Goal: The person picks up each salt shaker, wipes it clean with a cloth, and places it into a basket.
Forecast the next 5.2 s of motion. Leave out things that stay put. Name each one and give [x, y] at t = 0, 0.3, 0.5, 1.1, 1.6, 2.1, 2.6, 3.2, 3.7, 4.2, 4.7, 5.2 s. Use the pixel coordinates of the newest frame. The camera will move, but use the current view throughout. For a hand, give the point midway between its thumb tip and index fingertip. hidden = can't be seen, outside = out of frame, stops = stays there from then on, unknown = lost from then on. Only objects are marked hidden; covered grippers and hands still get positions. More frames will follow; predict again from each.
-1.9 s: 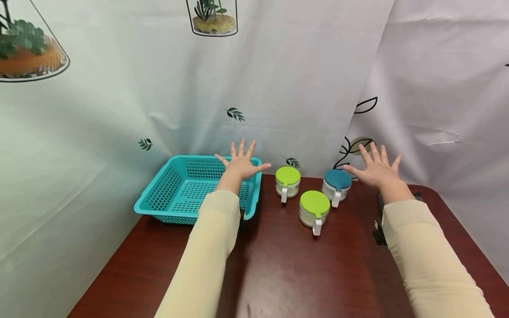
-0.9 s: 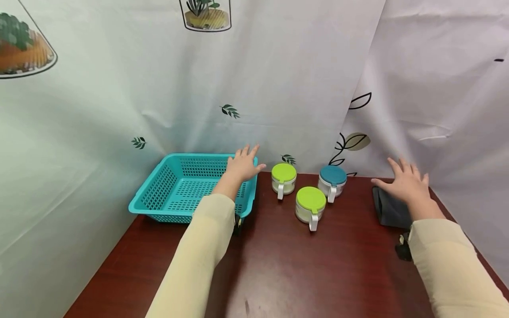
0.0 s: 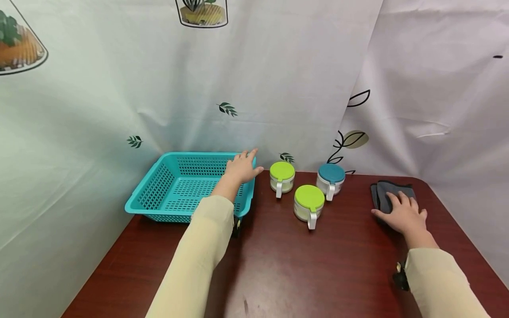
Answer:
dark gray cloth: [393, 198] [393, 198] [393, 198] [391, 200] [390, 199] [394, 192] [395, 189] [400, 187] [403, 185] [406, 186] [411, 185] [410, 177]
right hand: [381, 202] [387, 205] [387, 206] [385, 210] [391, 210] [396, 200] [400, 197] [404, 195] [407, 193] [409, 194] [409, 193] [410, 189]

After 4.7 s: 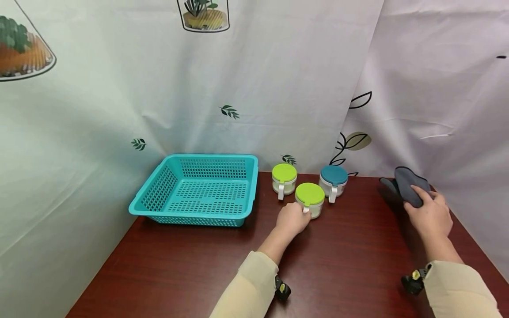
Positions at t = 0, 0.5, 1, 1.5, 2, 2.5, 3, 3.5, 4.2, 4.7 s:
dark gray cloth: [409, 186] [409, 182] [405, 170] [391, 159] [376, 153] [351, 170] [325, 194] [323, 183] [319, 187] [317, 185]
salt shaker jar with green lid: [309, 201] [308, 197] [308, 182] [309, 173] [306, 168] [299, 162] [305, 162] [312, 165] stops
left hand: [304, 219] [294, 204] [290, 184] [292, 175] [290, 171] [285, 165] [289, 166] [296, 172] stops
right hand: [413, 195] [413, 191] [410, 179] [398, 169] [382, 166] [362, 181] [336, 196] [335, 178] [321, 183] [317, 182]

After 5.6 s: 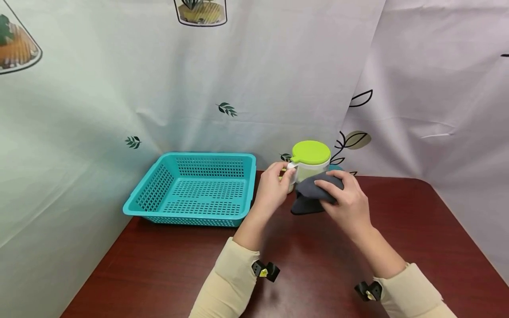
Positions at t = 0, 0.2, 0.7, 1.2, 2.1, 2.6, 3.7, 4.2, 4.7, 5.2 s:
dark gray cloth: [316, 192] [319, 188] [316, 193] [325, 188] [322, 197] [332, 192] [337, 192] [342, 191] [347, 189] [352, 183]
salt shaker jar with green lid: [310, 162] [311, 161] [308, 163] [308, 164] [308, 168] [310, 172] [309, 177] [312, 180] [315, 187] [303, 178]
left hand: [292, 169] [290, 168] [284, 164] [283, 161] [283, 163] [283, 166] [282, 170] [284, 170] [286, 175] [277, 169]
right hand: [319, 188] [323, 183] [322, 189] [331, 180] [328, 191] [339, 186] [343, 181] [346, 178] [347, 175] [362, 171]

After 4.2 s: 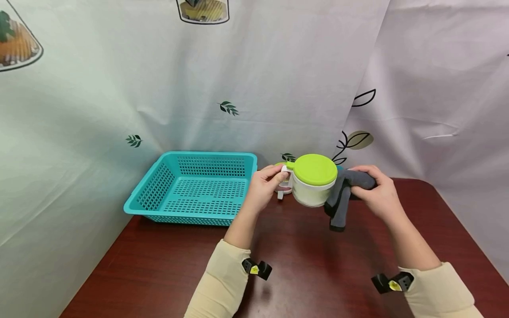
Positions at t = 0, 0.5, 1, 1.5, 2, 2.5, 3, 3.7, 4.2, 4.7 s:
dark gray cloth: [344, 192] [350, 189] [354, 183] [357, 176] [350, 172] [341, 175] [338, 178] [339, 171] [335, 172] [334, 169]
salt shaker jar with green lid: [314, 180] [318, 188] [305, 178] [305, 178] [306, 179] [301, 174] [299, 174] [300, 175] [301, 178] [298, 174]
left hand: [286, 170] [288, 175] [278, 168] [277, 168] [278, 169] [273, 166] stops
right hand: [348, 179] [350, 176] [365, 171] [371, 166] [360, 165] [351, 172] [350, 177] [344, 177] stops

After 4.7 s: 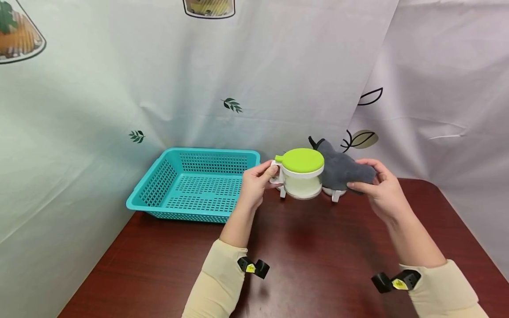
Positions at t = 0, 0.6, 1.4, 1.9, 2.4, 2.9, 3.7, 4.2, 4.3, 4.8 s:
dark gray cloth: [340, 169] [340, 172] [342, 175] [340, 171] [338, 171] [329, 164] [327, 165] [329, 167] [328, 167] [330, 171]
salt shaker jar with green lid: [302, 173] [307, 180] [301, 179] [309, 185] [306, 187] [315, 191] [315, 192] [311, 192] [313, 192] [307, 193]
left hand: [274, 164] [279, 167] [274, 167] [280, 171] [278, 171] [287, 175] [287, 176] [283, 176] stops
right hand: [352, 175] [354, 178] [359, 182] [352, 174] [355, 176] [346, 174] [341, 175] [343, 175] stops

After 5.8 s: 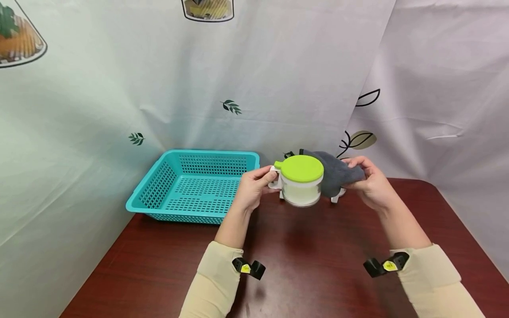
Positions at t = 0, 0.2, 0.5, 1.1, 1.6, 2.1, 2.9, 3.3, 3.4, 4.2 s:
dark gray cloth: [332, 172] [334, 172] [333, 172] [333, 175] [328, 177] [317, 188] [311, 193] [300, 194] [300, 194] [319, 189]
salt shaker jar with green lid: [301, 180] [300, 173] [301, 169] [300, 168] [299, 167] [300, 166] [296, 167] [303, 167] [303, 167] [294, 168]
right hand: [347, 179] [346, 180] [342, 182] [336, 189] [329, 193] [317, 201] [314, 202] [300, 202] [302, 202] [327, 195]

